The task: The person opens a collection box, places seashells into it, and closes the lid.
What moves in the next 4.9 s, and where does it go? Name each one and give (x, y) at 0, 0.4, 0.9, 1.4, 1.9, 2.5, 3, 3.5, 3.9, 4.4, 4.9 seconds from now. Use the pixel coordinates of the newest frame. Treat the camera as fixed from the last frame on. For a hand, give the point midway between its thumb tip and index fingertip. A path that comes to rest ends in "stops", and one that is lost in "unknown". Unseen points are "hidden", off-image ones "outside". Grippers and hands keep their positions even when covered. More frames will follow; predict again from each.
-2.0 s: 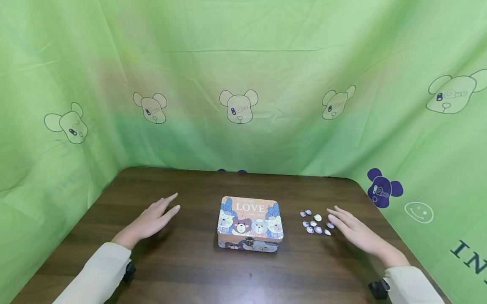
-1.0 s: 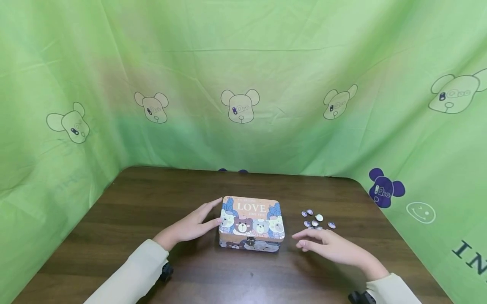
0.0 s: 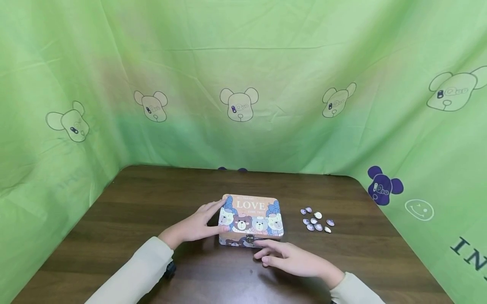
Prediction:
bear-patterned tin box: (251, 221) (251, 221) (251, 221) (251, 220) (251, 219) (252, 220) (251, 221) (252, 217) (252, 214) (252, 209) (252, 206)
right hand: (271, 252) (269, 252) (260, 252) (262, 250) (262, 243) (266, 236) (281, 222) (298, 202) (294, 201) (293, 194) (292, 188)

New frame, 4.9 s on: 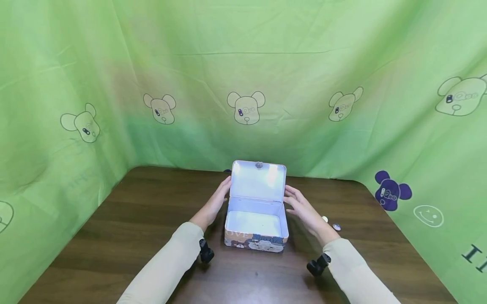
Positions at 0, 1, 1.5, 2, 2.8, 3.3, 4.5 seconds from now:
left hand: (244, 178) (247, 183) (243, 186) (247, 198) (247, 211) unknown
right hand: (298, 191) (296, 197) (299, 200) (301, 203) (305, 210) (319, 216) (334, 218)

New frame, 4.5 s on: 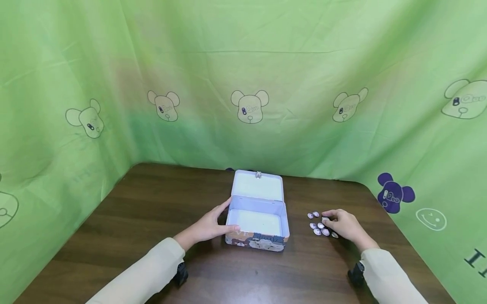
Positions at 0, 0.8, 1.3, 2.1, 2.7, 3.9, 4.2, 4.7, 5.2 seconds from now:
white seashell: (325, 220) (326, 216) (311, 205) (267, 206) (246, 210) (248, 221) stops
right hand: (336, 219) (335, 215) (319, 204) (276, 206) (255, 211) (268, 209) (279, 204) (306, 200) (322, 203)

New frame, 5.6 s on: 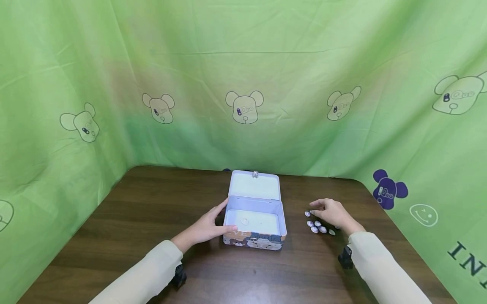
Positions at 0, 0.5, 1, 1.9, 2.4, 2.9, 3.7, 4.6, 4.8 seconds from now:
purple and white seashell: (313, 212) (313, 212) (312, 212) (308, 204) (294, 199) (274, 201) (256, 212) hidden hidden
right hand: (323, 209) (324, 212) (324, 212) (319, 202) (305, 199) (287, 200) (268, 212) stops

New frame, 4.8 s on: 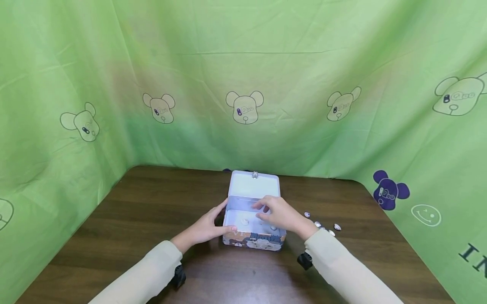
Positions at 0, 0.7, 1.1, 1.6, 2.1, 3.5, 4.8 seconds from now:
purple and white seashell: (307, 215) (307, 215) (307, 215) (307, 215) (306, 214) (303, 204) (258, 207)
right hand: (268, 212) (290, 203) (305, 203) (316, 212) (317, 215) (313, 203) (269, 208)

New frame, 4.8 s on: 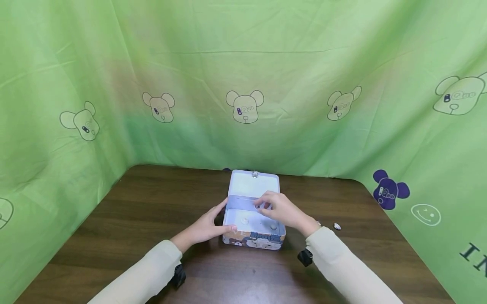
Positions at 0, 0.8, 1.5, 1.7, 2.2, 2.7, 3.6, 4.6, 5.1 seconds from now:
purple and white seashell: (258, 207) (270, 230) stops
purple and white seashell: (322, 230) (322, 230) (322, 230) (322, 230) (322, 230) (321, 229) (321, 226) (297, 209) (273, 207)
right hand: (269, 208) (274, 207) (302, 204) (310, 206) (323, 218) (331, 231) (331, 227) (307, 209) (284, 208)

